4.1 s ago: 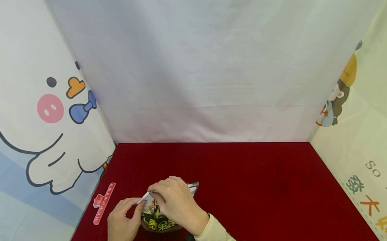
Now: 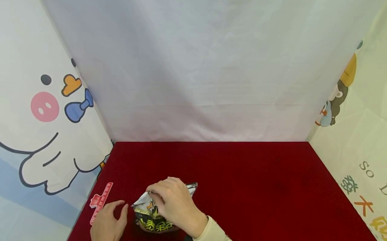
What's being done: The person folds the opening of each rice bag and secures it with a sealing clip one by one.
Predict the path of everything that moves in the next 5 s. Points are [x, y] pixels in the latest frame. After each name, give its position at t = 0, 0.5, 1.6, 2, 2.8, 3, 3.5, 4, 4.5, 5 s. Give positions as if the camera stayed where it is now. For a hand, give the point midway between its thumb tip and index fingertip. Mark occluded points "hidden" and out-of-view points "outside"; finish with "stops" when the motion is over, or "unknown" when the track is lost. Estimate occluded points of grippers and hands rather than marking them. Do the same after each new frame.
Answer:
left hand: [127, 199] [123, 198] [117, 196] [117, 197] [110, 195] [109, 195] [106, 194] [105, 194] stops

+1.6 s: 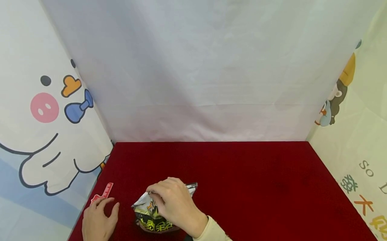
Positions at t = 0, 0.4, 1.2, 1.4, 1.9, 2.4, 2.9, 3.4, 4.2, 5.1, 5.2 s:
left hand: [117, 197] [117, 197] [110, 196] [109, 196] [106, 195] [105, 195] [103, 195] [103, 194] [103, 191] stops

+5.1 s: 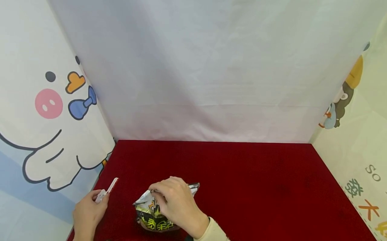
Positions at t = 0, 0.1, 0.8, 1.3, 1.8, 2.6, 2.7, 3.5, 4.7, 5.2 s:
red and white sealing clip: [103, 194] [104, 194] [104, 190] [108, 193] [112, 197] [111, 198] [111, 198] [115, 199] [119, 202] [119, 202]
left hand: [108, 189] [108, 188] [107, 187] [111, 190] [113, 195] [112, 197] [112, 196] [115, 195] [118, 197] [118, 198]

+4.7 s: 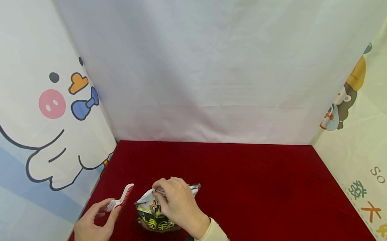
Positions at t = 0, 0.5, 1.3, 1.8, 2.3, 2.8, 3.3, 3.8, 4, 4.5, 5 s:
red and white sealing clip: [119, 202] [119, 202] [126, 203] [127, 203] [129, 203] [131, 203] [133, 204] stops
left hand: [119, 197] [119, 198] [124, 198] [124, 198] [124, 198] [123, 201] [125, 201] stops

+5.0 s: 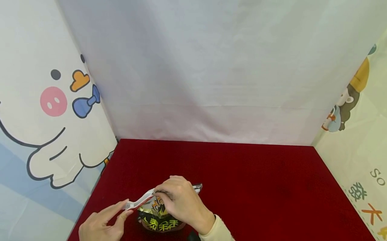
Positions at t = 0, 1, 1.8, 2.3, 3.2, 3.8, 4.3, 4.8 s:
left hand: [130, 199] [134, 199] [135, 199] [135, 199] [143, 201] [135, 200] [136, 202] [136, 199]
right hand: [155, 189] [154, 189] [173, 185] [179, 181] [179, 189] [178, 199] [176, 208] [176, 208]

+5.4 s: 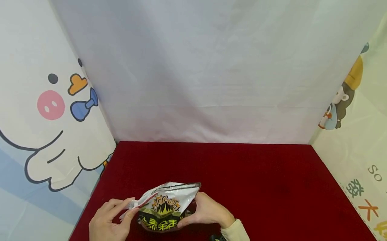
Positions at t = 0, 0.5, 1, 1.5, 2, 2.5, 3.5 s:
red and white sealing clip: [141, 202] [143, 201] [142, 200] [145, 199] [148, 198] [145, 198] [145, 198]
left hand: [137, 198] [140, 197] [141, 194] [144, 195] stops

